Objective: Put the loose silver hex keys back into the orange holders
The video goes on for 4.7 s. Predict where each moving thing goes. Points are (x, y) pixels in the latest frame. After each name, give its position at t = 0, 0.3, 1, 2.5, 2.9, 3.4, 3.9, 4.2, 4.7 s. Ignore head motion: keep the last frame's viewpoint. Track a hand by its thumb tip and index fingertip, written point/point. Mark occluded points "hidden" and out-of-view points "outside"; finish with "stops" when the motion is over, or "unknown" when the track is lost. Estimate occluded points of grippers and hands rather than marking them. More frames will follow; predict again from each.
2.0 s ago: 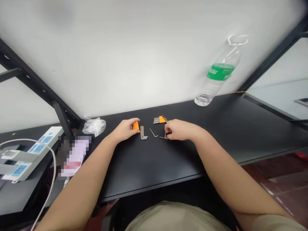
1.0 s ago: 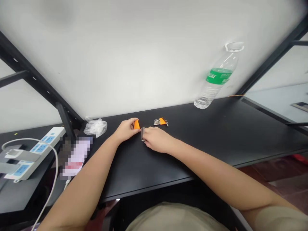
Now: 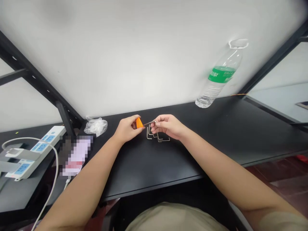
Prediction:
orange hex key holder: (139, 123) (139, 122) (137, 122) (144, 125) (140, 122) (140, 122) (141, 123) (145, 125) (147, 126)
large silver hex key: (150, 123) (150, 121) (141, 127) hidden hidden hidden hidden hidden hidden
large silver hex key: (147, 133) (147, 133) (149, 128) (149, 127) (143, 125) hidden hidden hidden hidden
medium silver hex key: (149, 131) (149, 131) (149, 131) (149, 131) (149, 130) (146, 123) (146, 121) (146, 123) (146, 125)
left hand: (143, 128)/(141, 119) (143, 127)/(141, 119) (139, 127)/(139, 114) (145, 129)/(146, 120) (140, 127)/(142, 117) (141, 127)/(142, 117) (142, 127)/(144, 119) (145, 128)/(146, 120) (146, 128)/(148, 121)
right hand: (156, 124)/(155, 125) (158, 123)/(156, 124) (152, 141)/(151, 141) (150, 126)/(152, 130) (152, 136)/(153, 136) (154, 126)/(156, 127) (155, 123)/(155, 124) (150, 125)/(152, 128) (151, 124)/(154, 131)

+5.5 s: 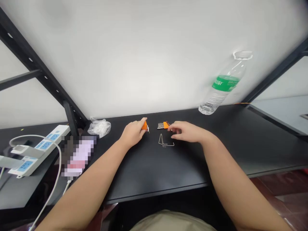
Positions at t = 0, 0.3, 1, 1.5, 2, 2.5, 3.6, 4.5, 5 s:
orange hex key holder: (145, 126) (145, 126) (145, 127) (146, 127) (146, 127) (148, 127) (150, 127) (146, 126) (151, 128)
medium silver hex key: (162, 140) (162, 140) (160, 139) (160, 135) (159, 135) (156, 127) (154, 126) hidden hidden
small silver hex key: hidden hidden hidden hidden hidden (158, 139) (158, 139) (157, 136) (158, 124)
left hand: (144, 129)/(146, 119) (145, 130)/(147, 120) (145, 130)/(148, 121) (146, 131)/(148, 121) (145, 130)/(148, 121) (149, 132)/(151, 122) (151, 131)/(153, 121) (147, 131)/(149, 119) (151, 133)/(153, 122)
right hand: (173, 137)/(168, 132) (165, 140)/(162, 142) (168, 138)/(164, 139) (166, 139)/(164, 139) (166, 138)/(161, 138) (161, 127)/(159, 126) (155, 129)/(152, 121) (161, 138)/(159, 138) (160, 124)/(160, 124)

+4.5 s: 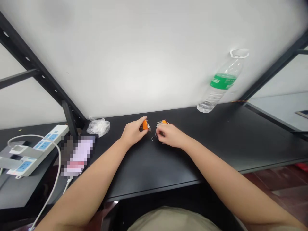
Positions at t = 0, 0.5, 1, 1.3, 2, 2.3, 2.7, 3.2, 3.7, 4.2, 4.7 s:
orange hex key holder: (145, 125) (150, 127) (149, 127) (150, 128) (149, 128) (150, 129) (142, 121) (133, 116) (150, 126) (151, 129) (151, 129)
small silver hex key: (156, 135) (157, 122) (155, 123) (155, 124) (154, 124) (153, 125) hidden hidden hidden hidden hidden
thin silver hex key: (167, 143) (167, 143) (167, 143) (167, 143) (167, 143) (167, 143) (167, 143) (163, 141) (157, 126) stops
left hand: (146, 130)/(147, 118) (150, 132)/(152, 121) (150, 132)/(152, 120) (151, 132)/(152, 120) (151, 133)/(152, 121) (152, 134)/(153, 122) (147, 126)/(145, 115) (132, 113)/(138, 112) (152, 132)/(152, 122) (153, 135)/(154, 124) (153, 135)/(153, 124)
right hand: (160, 137)/(158, 136) (159, 123)/(158, 122) (159, 121)/(158, 122) (159, 120)/(158, 122) (158, 125)/(156, 124) (154, 128)/(150, 126) (159, 133)/(156, 131) (168, 143)/(167, 144) (160, 128)/(158, 128) stops

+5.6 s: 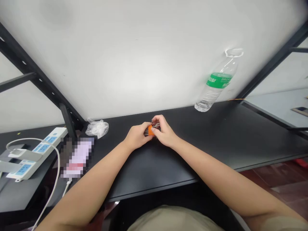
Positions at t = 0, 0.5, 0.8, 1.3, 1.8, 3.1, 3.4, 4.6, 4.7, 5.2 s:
orange hex key holder: (151, 130) (149, 130) (148, 128) (145, 126) (148, 128) (149, 129) (152, 131) (136, 124) stops
orange hex key holder: (162, 123) (162, 123) (162, 123) (162, 123) hidden hidden hidden (151, 135) stops
tiny silver hex key: (152, 137) (152, 137) (152, 137) (155, 137) (155, 122) (152, 124) hidden hidden hidden hidden
bunch of silver hex keys: (158, 124) (158, 124) (158, 124) (158, 124) hidden hidden hidden (147, 135) (147, 135) (153, 134)
left hand: (152, 135)/(153, 125) (151, 135)/(152, 125) (149, 133)/(150, 123) (145, 131)/(146, 119) (149, 132)/(152, 121) (150, 133)/(153, 124) (153, 135)/(155, 128) (152, 137)/(150, 136) stops
right hand: (154, 129)/(152, 121) (154, 128)/(150, 123) (156, 130)/(152, 130) (160, 138)/(160, 139) (157, 123)/(157, 122) (154, 125)/(151, 125) (153, 125)/(155, 128) (156, 137)/(154, 137) (156, 135)/(154, 136) (159, 134)/(159, 135)

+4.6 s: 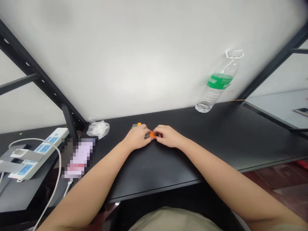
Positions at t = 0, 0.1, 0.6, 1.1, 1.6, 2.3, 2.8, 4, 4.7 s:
orange hex key holder: (152, 135) (151, 135) (150, 135) (149, 135) (148, 135) (149, 134) (146, 130) (149, 130) (143, 127)
bunch of silver hex keys: (148, 135) (148, 135) (153, 135) (152, 135) (154, 135) (155, 132) stops
left hand: (152, 137)/(151, 136) (152, 138)/(150, 136) (153, 139)/(150, 135) (151, 139)/(149, 135) (152, 139)/(149, 134) (151, 139)/(148, 134) (147, 135)/(148, 126) (152, 134)/(151, 128) (146, 132)/(144, 125)
right hand: (157, 137)/(154, 137) (157, 136)/(155, 136) (160, 134)/(160, 136) (156, 140)/(157, 140) (159, 134)/(158, 134) (163, 133)/(163, 132) (162, 132)/(159, 131) (158, 126)/(157, 127) (163, 127)/(162, 128)

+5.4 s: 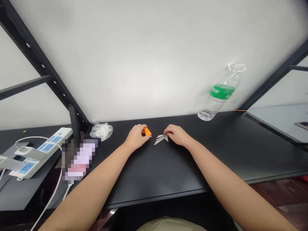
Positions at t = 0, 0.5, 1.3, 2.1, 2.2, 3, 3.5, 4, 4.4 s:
orange hex key holder: (142, 128) (142, 128) (142, 128) (142, 128) (142, 128) (144, 131) (138, 132) (146, 135) (150, 137)
orange hex key holder: (147, 132) (147, 131) (148, 132) (148, 134) (150, 138) (150, 139) (149, 137) (151, 130) (151, 132)
bunch of silver hex keys: (161, 139) (161, 138) (161, 139) (160, 140) (160, 140) (165, 131) (169, 129) stops
left hand: (150, 136)/(149, 129) (150, 136)/(149, 128) (149, 136)/(150, 127) (151, 140)/(151, 130) (153, 144)/(152, 134) (146, 135)/(143, 129) (140, 136)/(138, 129) (146, 140)/(148, 130) (150, 143)/(154, 134)
right hand: (169, 133)/(165, 135) (172, 132)/(167, 133) (167, 140)/(163, 137) (169, 141)/(167, 142) (168, 141)/(167, 141) (170, 132)/(166, 130) (152, 140)/(149, 140) (151, 135)/(150, 130) (152, 136)/(151, 134)

